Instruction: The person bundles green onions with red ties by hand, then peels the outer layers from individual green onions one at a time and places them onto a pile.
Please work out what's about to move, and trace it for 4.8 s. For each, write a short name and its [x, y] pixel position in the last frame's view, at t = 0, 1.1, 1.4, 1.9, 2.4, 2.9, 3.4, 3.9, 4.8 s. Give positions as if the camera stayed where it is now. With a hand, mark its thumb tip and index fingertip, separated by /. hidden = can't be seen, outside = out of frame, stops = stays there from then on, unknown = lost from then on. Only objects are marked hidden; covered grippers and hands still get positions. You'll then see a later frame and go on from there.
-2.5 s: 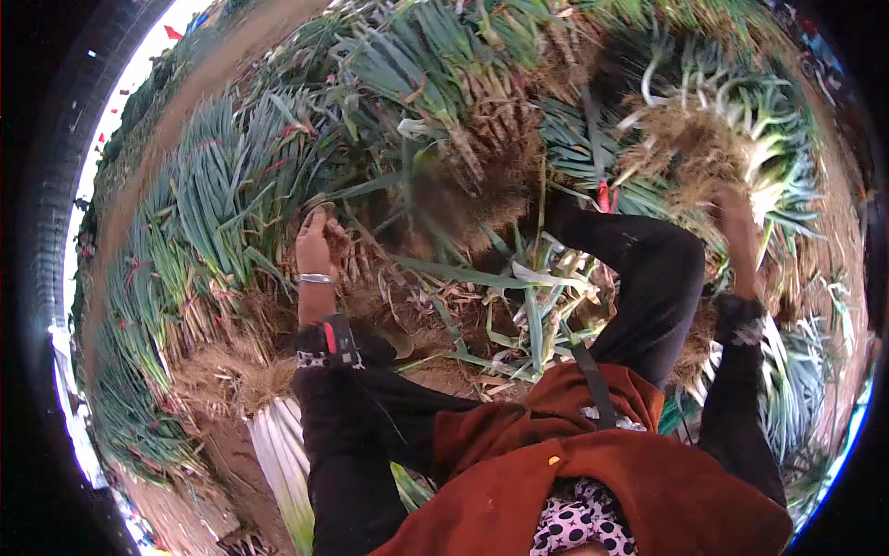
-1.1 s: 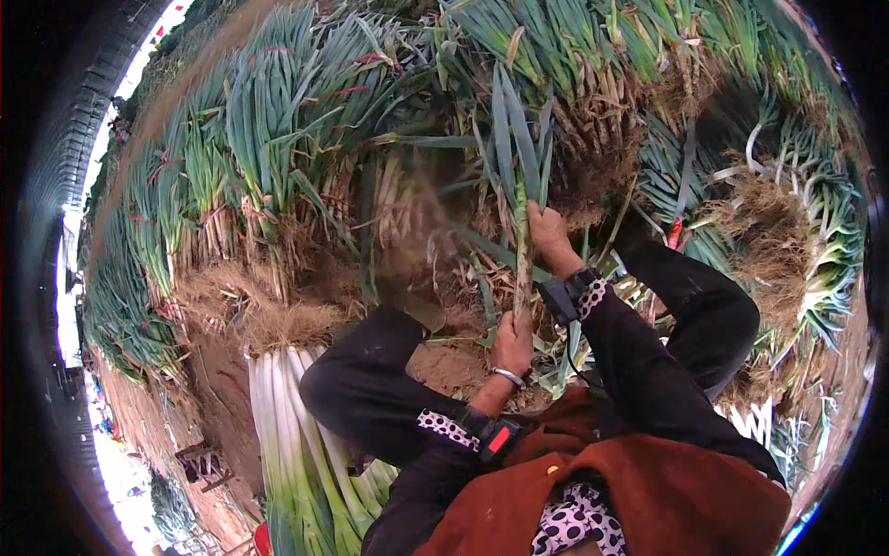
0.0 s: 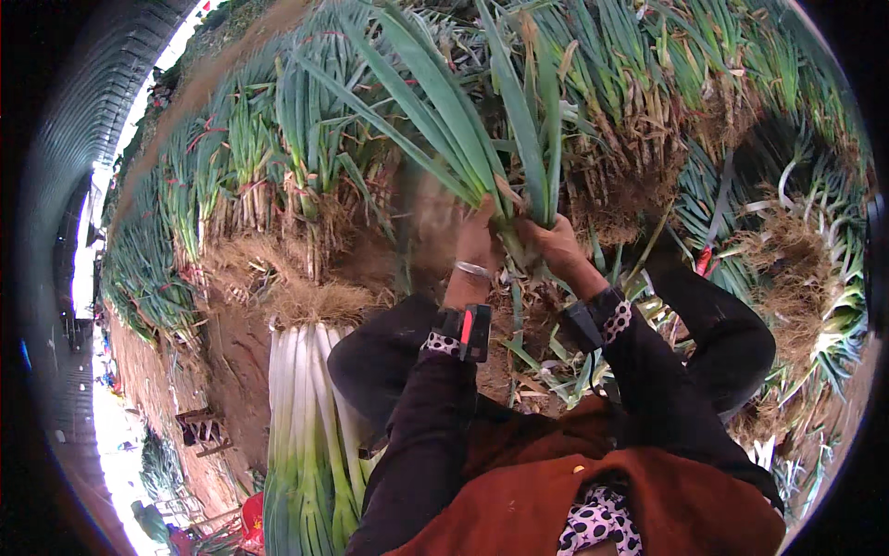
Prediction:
green onion: [497, 208] [444, 202] [436, 220] [391, 202] [405, 188] [424, 193] [403, 192] [367, 218] [502, 183]
left hand: [483, 196]/[500, 190] [393, 153]/[432, 146] [374, 164]/[419, 142] [329, 148]/[341, 136] [334, 135]/[361, 130] [394, 127]/[391, 104] [351, 129]/[362, 111] [343, 146]/[346, 142] [464, 127]/[484, 124]
right hand: [516, 221]/[514, 214] [464, 232]/[470, 211] [479, 221]/[475, 241] [498, 261]/[498, 261] [595, 342]/[599, 314] [489, 266]/[498, 260] [575, 294]/[578, 289] [550, 344]/[541, 361] [538, 328]/[543, 299]

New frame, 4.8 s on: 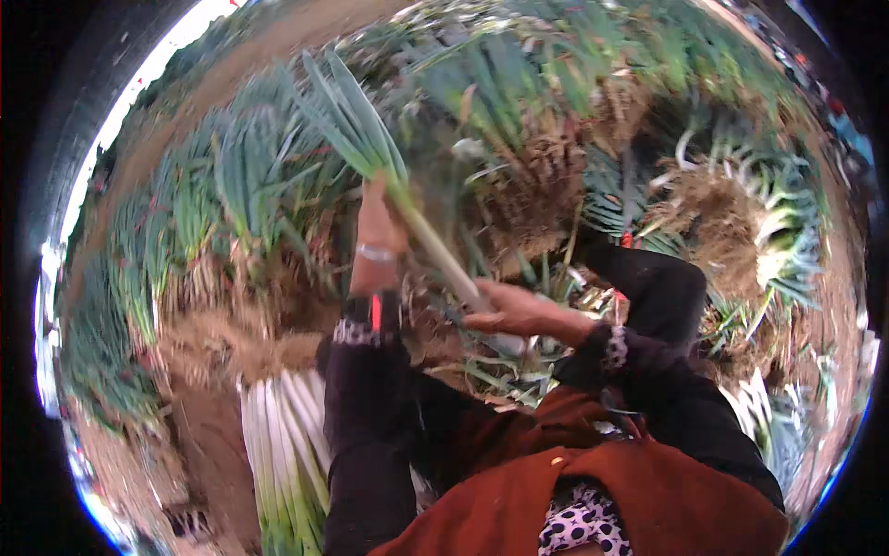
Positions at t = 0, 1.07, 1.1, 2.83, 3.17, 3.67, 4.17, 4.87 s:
green onion: [408, 208] [757, 215] [757, 215] hidden hidden hidden hidden hidden
green onion: hidden hidden hidden [456, 256] [438, 249] [417, 245] [409, 251] [250, 250]
left hand: [374, 176]/[389, 172] [423, 198]/[430, 196] [420, 197]/[429, 195] [492, 329]/[482, 328] [467, 314]/[480, 310] [400, 249]/[409, 244] [389, 250]/[393, 246] [206, 233]/[224, 222]
right hand: [469, 322]/[469, 302] [743, 256]/[737, 248] [712, 235]/[706, 228] [459, 244]/[470, 258] [455, 236]/[445, 251] [417, 262]/[418, 254] [421, 269]/[418, 251] [551, 315]/[554, 297]

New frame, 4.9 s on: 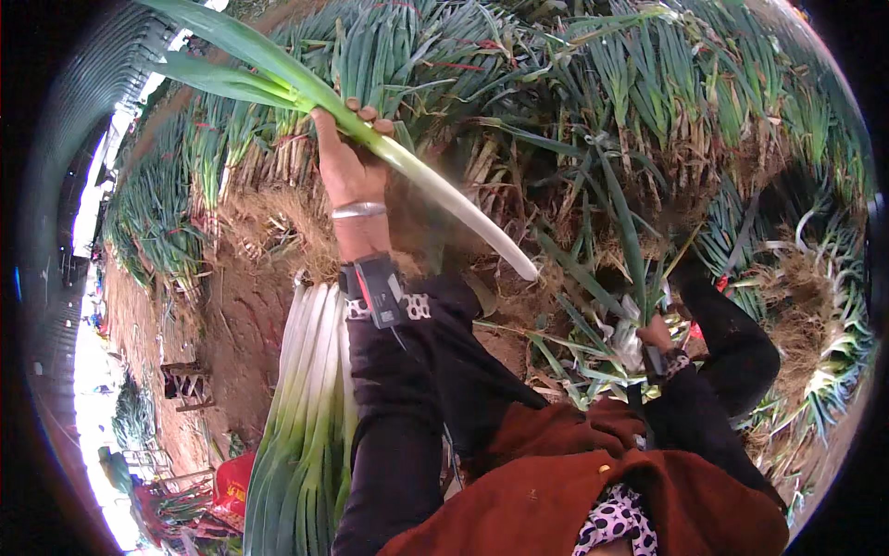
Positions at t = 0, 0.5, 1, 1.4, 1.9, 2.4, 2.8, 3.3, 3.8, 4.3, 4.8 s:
green onion: [375, 142] [448, 148] [462, 159] [482, 155] [498, 162] [492, 158] [440, 152] [605, 184] hidden hidden hidden
left hand: [324, 106]/[353, 100] [403, 111]/[432, 98] [417, 101]/[441, 86] [447, 104]/[464, 94] [478, 112]/[463, 99] [475, 107]/[469, 99] [412, 103]/[412, 98] [622, 135]/[631, 116] [740, 233]/[740, 215] [537, 142]/[545, 158] [541, 189]/[540, 183]
right hand: [632, 323]/[641, 306] [528, 267]/[515, 259] [521, 265]/[520, 266] [523, 222]/[531, 217] [541, 226]/[544, 224] [553, 256]/[555, 253] [667, 364]/[663, 362] [558, 365]/[559, 351] [768, 446]/[775, 439] [708, 223]/[703, 224] [602, 173]/[609, 181]

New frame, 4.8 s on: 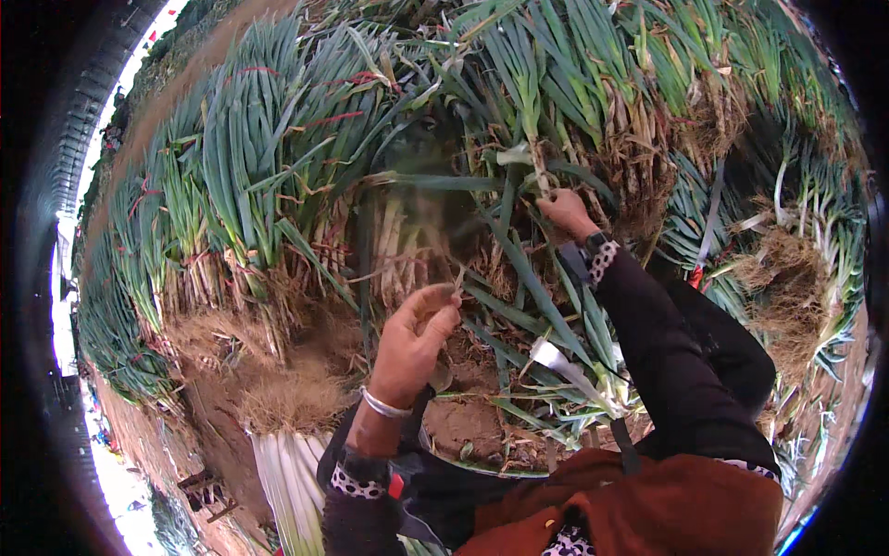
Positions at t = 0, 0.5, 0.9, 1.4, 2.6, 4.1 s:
green onion: [533, 142] [484, 309] [512, 340] [515, 342] [495, 308] [422, 319]
left hand: [448, 312]/[448, 291] [506, 342]/[511, 348] [539, 387]/[542, 374] [533, 398]/[554, 405] [474, 263]/[492, 259] [369, 247]/[382, 244]
right hand: [537, 202]/[547, 207] [533, 353]/[525, 358] [524, 324]/[510, 321] [527, 318]/[507, 315] [534, 398]/[528, 376] [535, 430]/[545, 430]

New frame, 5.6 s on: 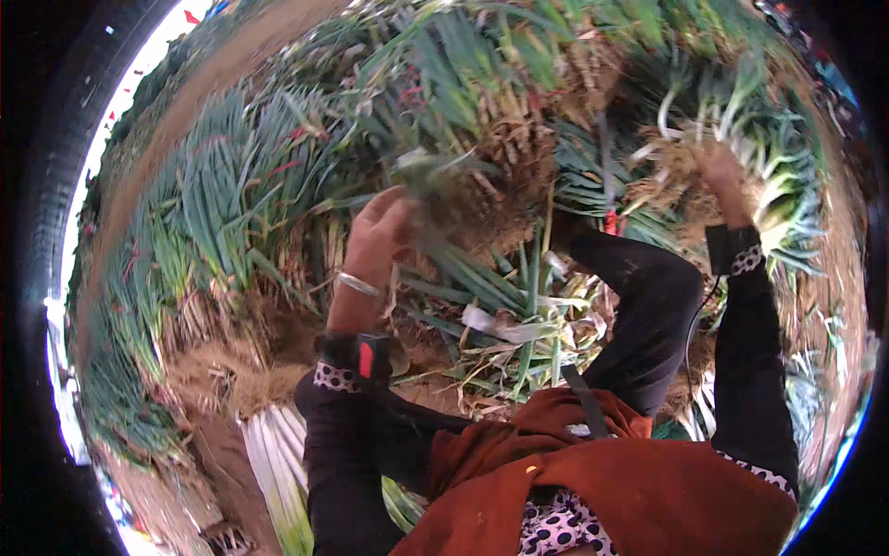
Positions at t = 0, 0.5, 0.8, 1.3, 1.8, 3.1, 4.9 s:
thin green onion: hidden hidden [420, 206] [451, 280] [441, 289] [393, 289] [743, 91]
left hand: [408, 199]/[412, 187] [359, 262]/[367, 254] [393, 268]/[403, 271] [466, 333]/[475, 334] [452, 326]/[473, 320] [362, 244]/[369, 239] [552, 199]/[552, 178]
right hand: [688, 148]/[688, 148] [490, 192]/[498, 192] [442, 262]/[452, 258] [453, 256]/[449, 267] [436, 267]/[424, 279] [430, 333]/[431, 326] [721, 148]/[723, 136]

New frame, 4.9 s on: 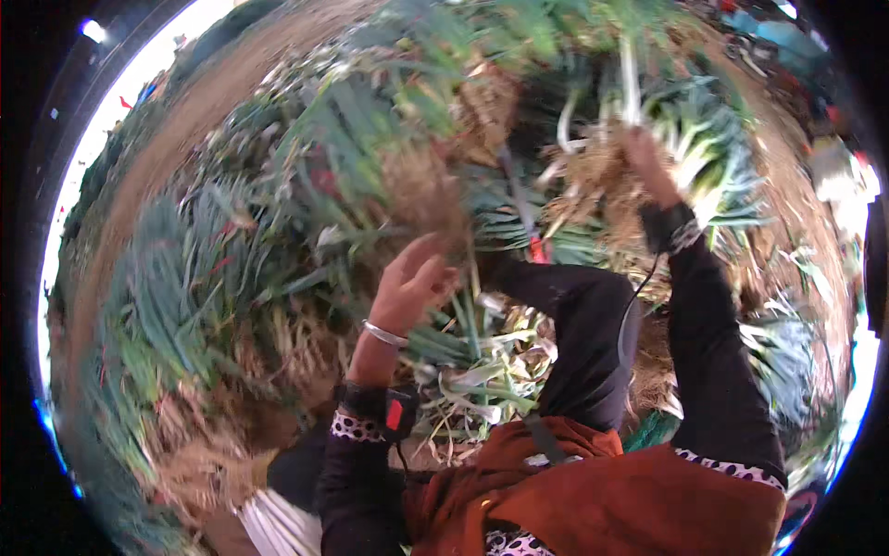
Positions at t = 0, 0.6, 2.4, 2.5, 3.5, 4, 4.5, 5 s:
thin green onion: hidden [373, 244] [312, 349] [315, 348] [311, 355] [313, 352] [303, 363] [316, 354]
left hand: [438, 257]/[438, 235] [291, 358]/[295, 350] [287, 338]/[283, 333] [291, 336]/[286, 330] [298, 336]/[293, 331] [297, 338]/[286, 330] [276, 352]/[264, 343] [287, 335]/[284, 323]
right hand: [619, 142]/[619, 130] [392, 276]/[400, 268] [423, 383]/[425, 362] [378, 371]/[378, 348] [338, 379]/[341, 373] [350, 363]/[359, 361] [418, 387]/[424, 384] [375, 367]/[371, 342]

